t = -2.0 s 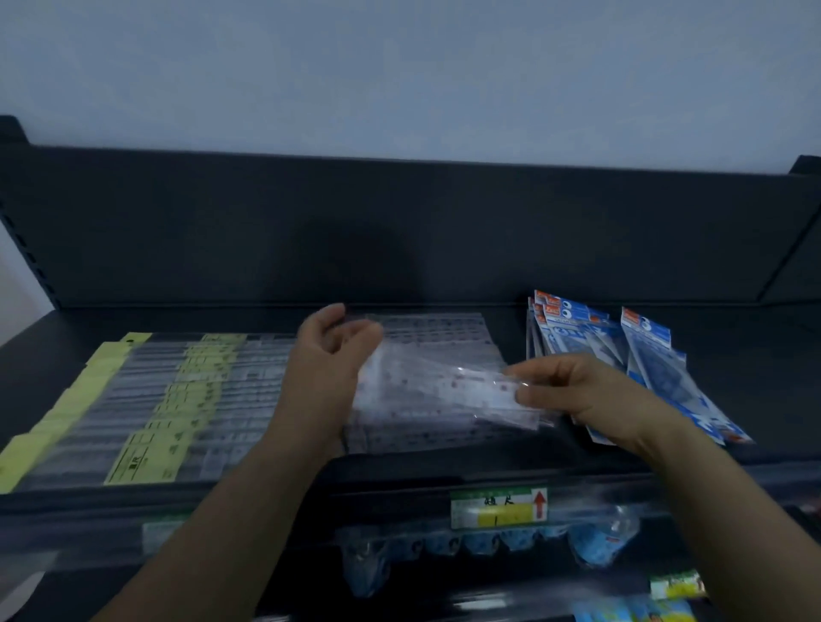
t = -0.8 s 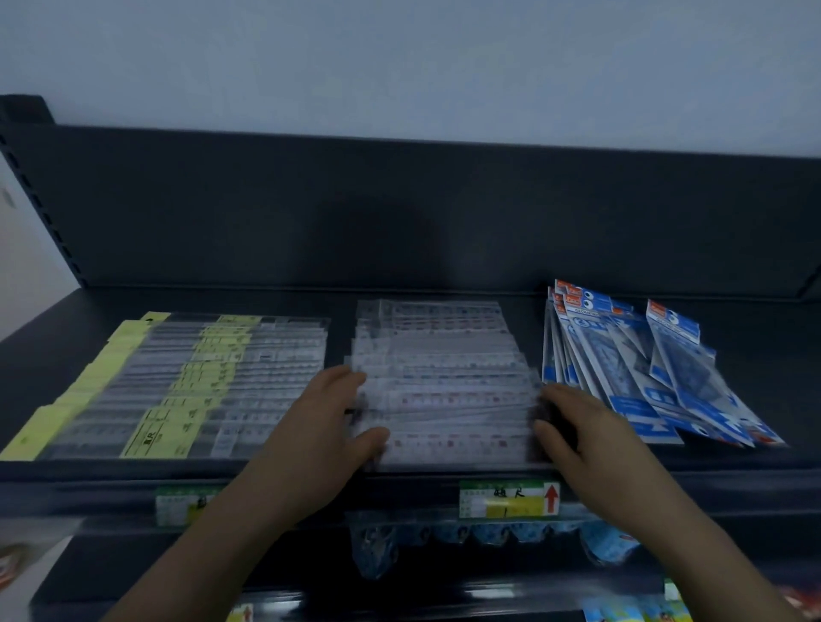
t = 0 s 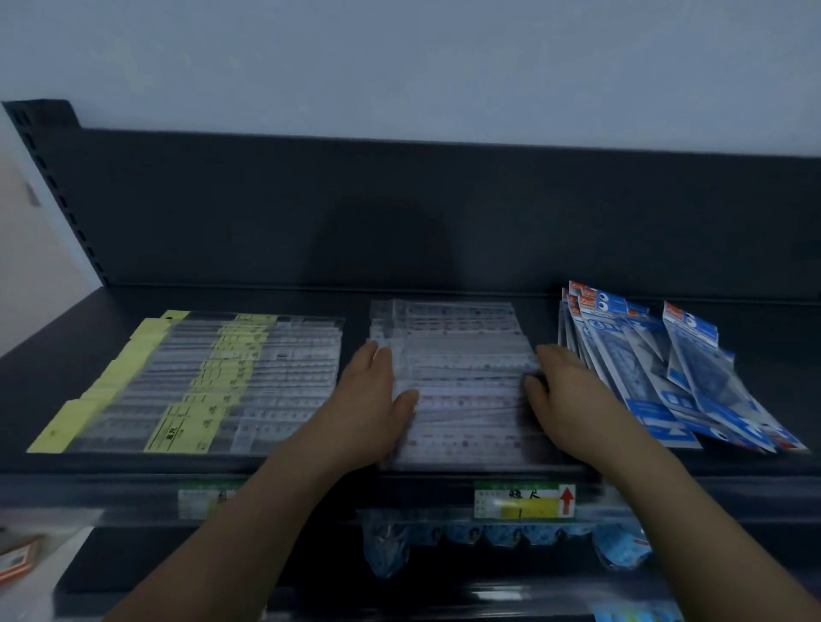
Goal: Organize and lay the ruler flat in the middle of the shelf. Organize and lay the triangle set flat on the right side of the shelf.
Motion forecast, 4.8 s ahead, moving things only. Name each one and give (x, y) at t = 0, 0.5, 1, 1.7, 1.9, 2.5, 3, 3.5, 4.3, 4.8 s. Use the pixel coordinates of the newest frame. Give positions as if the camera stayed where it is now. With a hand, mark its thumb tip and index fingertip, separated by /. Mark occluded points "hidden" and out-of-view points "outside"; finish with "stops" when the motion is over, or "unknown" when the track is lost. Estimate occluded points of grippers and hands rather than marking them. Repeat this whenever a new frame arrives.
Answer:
blue and white triangle set pack: hidden hidden hidden hidden hidden (691, 381) (709, 372) (682, 348) (691, 319) (632, 315)
blue and white triangle set pack: hidden hidden hidden hidden hidden hidden (710, 323) (721, 353) (752, 304) (688, 336)
left hand: (414, 384)/(387, 341) (349, 337)/(327, 311) (309, 346)/(288, 317) (484, 320)/(474, 312) (558, 328)/(535, 316) (676, 375)/(626, 348) (727, 359)/(686, 365) (669, 339)/(669, 358) (682, 309)/(698, 305) (668, 335)/(659, 322)
right hand: (527, 374)/(526, 357) (474, 360)/(486, 326) (429, 368)/(446, 328) (594, 357)/(599, 327) (673, 361)/(671, 339) (701, 374)/(693, 382) (725, 367)/(701, 353) (714, 344)/(714, 334) (757, 306)/(759, 290) (708, 361)/(701, 340)

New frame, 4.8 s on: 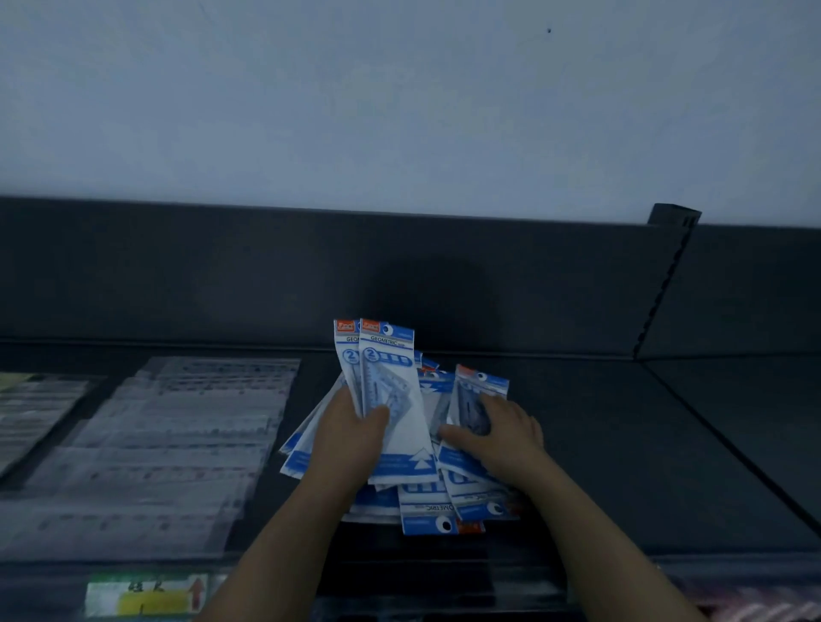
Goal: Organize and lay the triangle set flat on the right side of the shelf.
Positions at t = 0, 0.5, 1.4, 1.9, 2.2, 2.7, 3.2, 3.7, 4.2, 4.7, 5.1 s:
blue and white triangle set pack: (350, 378) (335, 377) (357, 368) (337, 361) (326, 381) (365, 365) (382, 366) (375, 365) hidden hidden hidden
blue and white triangle set pack: (391, 401) (378, 403) (377, 395) (359, 373) (346, 388) (389, 372) (403, 367) (398, 368) hidden hidden hidden
blue and white triangle set pack: (477, 423) (470, 431) (428, 408) (397, 399) (387, 413) (427, 400) (434, 367) (427, 393) hidden hidden hidden
blue and white triangle set pack: hidden (482, 503) (482, 503) (471, 450) (468, 459) (521, 354) (471, 400) (465, 377) (420, 378) (387, 417) (389, 415)
blue and white triangle set pack: hidden hidden hidden (549, 472) (549, 472) (549, 472) (549, 472) (549, 472) (549, 472) (491, 446) (484, 418)
left hand: (384, 399)/(383, 384) (368, 401)/(367, 384) (385, 398)/(396, 380) (385, 390)/(361, 373) (375, 405)/(363, 397) (413, 396)/(408, 384) (447, 411)/(423, 391) (459, 388)/(424, 373) (432, 393)/(395, 371) (391, 427)/(371, 401) (391, 426)/(375, 402)
right hand: (436, 425)/(470, 400) (458, 436)/(478, 397) (431, 404)/(431, 392) (471, 389)/(468, 381) (449, 440)/(459, 395) (515, 366)/(517, 364) (510, 365)/(513, 358) (489, 402)/(489, 380) (489, 399)/(487, 411) (479, 441)/(499, 419) (471, 448)/(490, 429)

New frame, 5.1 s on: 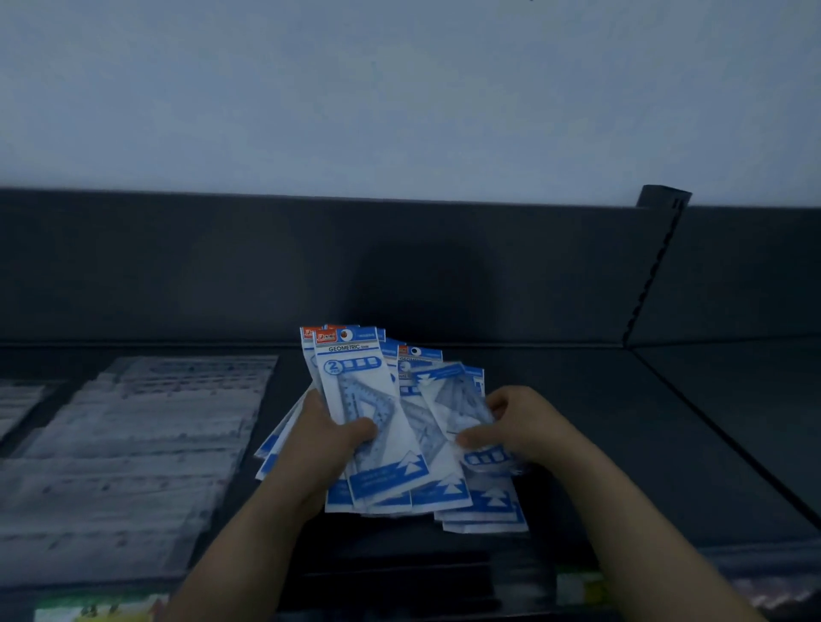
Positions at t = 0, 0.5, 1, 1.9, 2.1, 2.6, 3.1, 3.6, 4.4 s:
blue and white triangle set pack: (369, 413) (346, 378) (320, 369) hidden hidden hidden hidden hidden hidden
blue and white triangle set pack: (464, 417) (423, 429) (395, 353) (309, 441) (292, 436) (276, 423) (276, 423) hidden hidden
blue and white triangle set pack: hidden hidden (425, 463) (407, 428) (413, 404) (358, 428) (359, 429) (361, 431) hidden
blue and white triangle set pack: hidden hidden hidden (460, 500) (460, 500) (438, 460) (429, 458) (400, 406) (330, 405)
left hand: (372, 424)/(355, 399) (378, 393)/(363, 373) (342, 370)/(334, 362) (326, 416)/(312, 390) (323, 414)/(317, 388) (338, 413)/(313, 385) (336, 414)/(315, 386) (371, 403)/(363, 383) (359, 398)/(335, 382)
right hand: (456, 445)/(476, 424) (441, 422)/(432, 379) (431, 362)/(428, 357) (414, 404)/(413, 396) (416, 383)/(412, 379) (421, 437)/(473, 401) (444, 434)/(450, 423) (424, 372)/(423, 379) (412, 382)/(423, 376)

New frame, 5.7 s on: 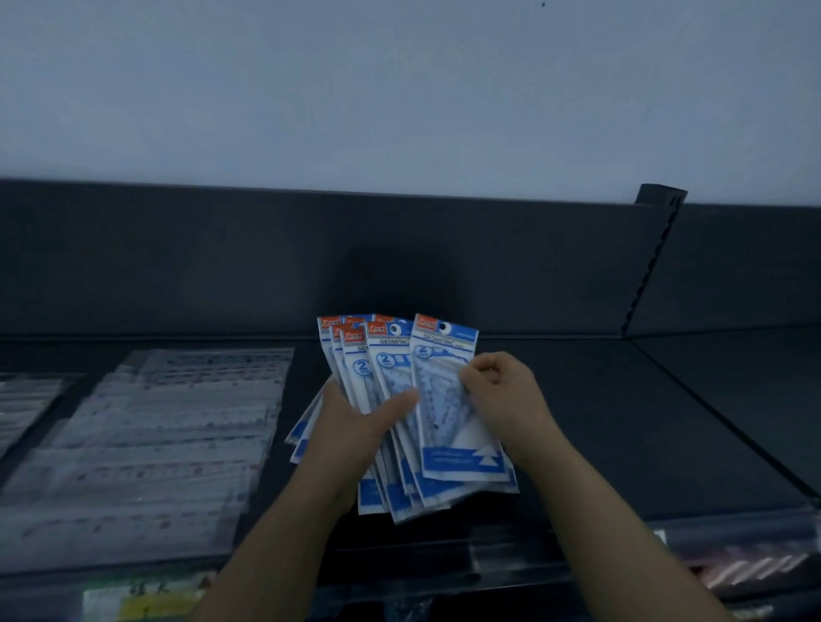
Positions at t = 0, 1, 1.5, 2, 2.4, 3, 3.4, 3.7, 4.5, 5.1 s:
blue and white triangle set pack: (398, 391) (351, 400) (358, 397) hidden hidden hidden hidden hidden hidden hidden
blue and white triangle set pack: (452, 398) (398, 405) (406, 406) hidden hidden hidden hidden hidden hidden hidden
blue and white triangle set pack: hidden (501, 417) (503, 400) (376, 399) (428, 371) (555, 401) (583, 406) (584, 398) (553, 373) (570, 403)
left hand: (427, 394)/(378, 373) (382, 407)/(340, 376) (390, 406)/(349, 377) (358, 401)/(312, 370) (432, 374)/(417, 353) (535, 405)/(516, 351) (547, 417)/(535, 384) (544, 407)/(538, 373) (544, 355)/(522, 329) (570, 395)/(533, 359)
right hand: (458, 371)/(461, 372) (480, 423)/(511, 374) (505, 372)/(501, 357) (461, 371)/(470, 367) (429, 382)/(419, 365) (582, 415)/(559, 372) (615, 416)/(623, 374) (614, 416)/(608, 361) (556, 346)/(546, 322) (575, 388)/(566, 352)

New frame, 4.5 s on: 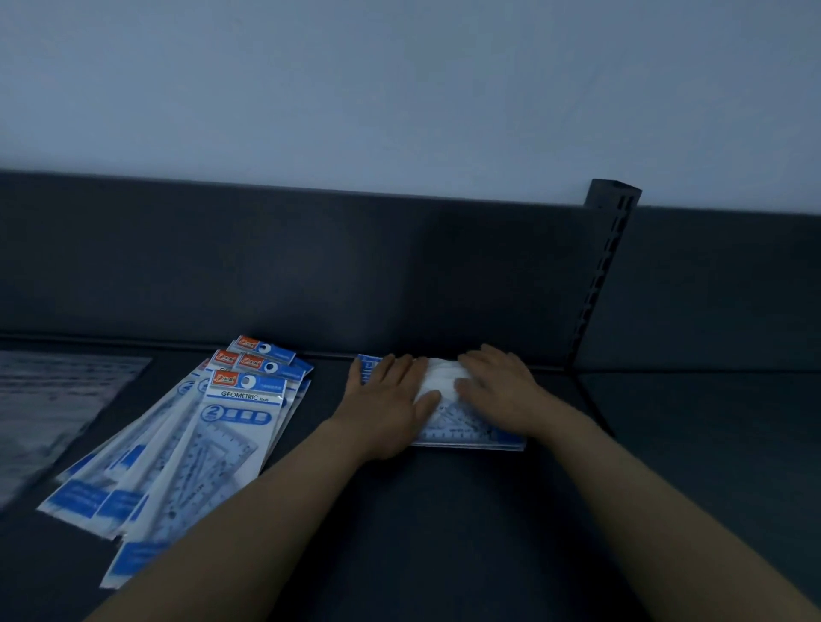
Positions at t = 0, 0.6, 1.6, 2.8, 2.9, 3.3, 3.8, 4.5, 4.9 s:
blue and white triangle set pack: (443, 413) (439, 459) (452, 494) stops
blue and white triangle set pack: (205, 468) (205, 468) (176, 457) (128, 431) (125, 435) (114, 425) hidden hidden hidden
blue and white triangle set pack: hidden hidden hidden (222, 446) (233, 445) (254, 403) (163, 441) (128, 382) hidden
blue and white triangle set pack: hidden hidden hidden hidden hidden (199, 424) (218, 423) (140, 385) (142, 398)
left hand: (434, 389)/(424, 353) (440, 448)/(418, 393) (220, 458)/(170, 428) (146, 407)/(137, 392) (146, 407)/(136, 394) (124, 391)/(129, 375) (163, 417)/(175, 405) (159, 389)/(169, 369) (166, 411)/(176, 378)
right hand: (454, 379)/(458, 346) (452, 439)/(462, 388) (280, 440)/(286, 408) (201, 427)/(241, 407) (223, 421)/(247, 414) (268, 364)/(268, 370) (238, 389)/(249, 379) (85, 532)/(182, 369) (87, 521)/(167, 376)

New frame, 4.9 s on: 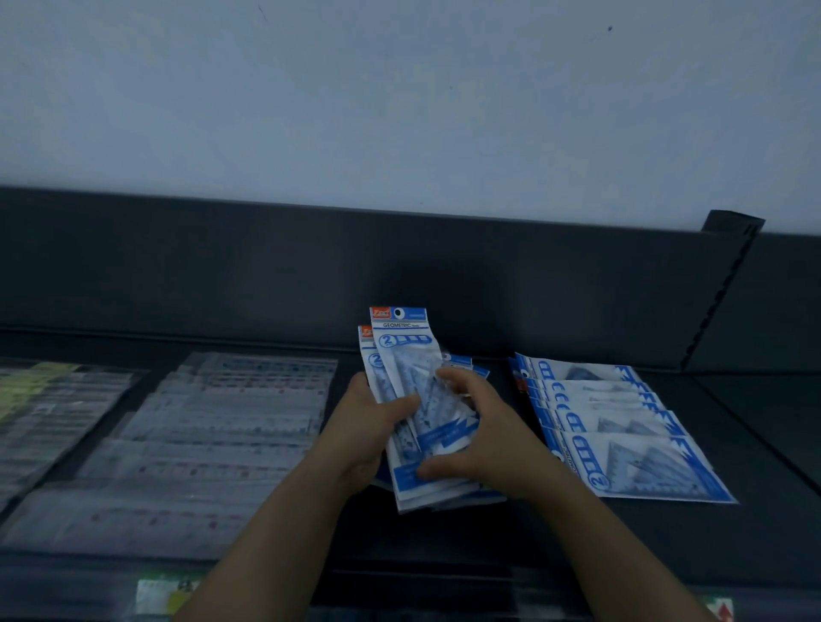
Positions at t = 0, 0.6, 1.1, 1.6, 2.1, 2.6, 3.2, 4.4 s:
blue and white triangle set pack: (421, 385) (403, 385) (404, 385) (386, 416) (389, 419) (351, 404) hidden hidden
blue and white triangle set pack: hidden hidden hidden (449, 403) (472, 389) (400, 423) (391, 414) hidden
blue and white triangle set pack: hidden hidden hidden hidden (440, 416) (451, 403) (438, 395) (378, 421)
left hand: (418, 397)/(413, 372) (403, 398)/(395, 371) (405, 409)/(398, 378) (373, 417)/(379, 397) (373, 423)/(391, 395) (388, 420)/(364, 391) (385, 401)/(373, 381) (355, 404)/(347, 373)
right hand: (415, 476)/(433, 368) (432, 440)/(433, 398) (434, 420)/(439, 408) (442, 415)/(473, 421) (502, 380)/(503, 383) (447, 411)/(483, 413) (458, 388)/(461, 391) (501, 359)/(498, 356)

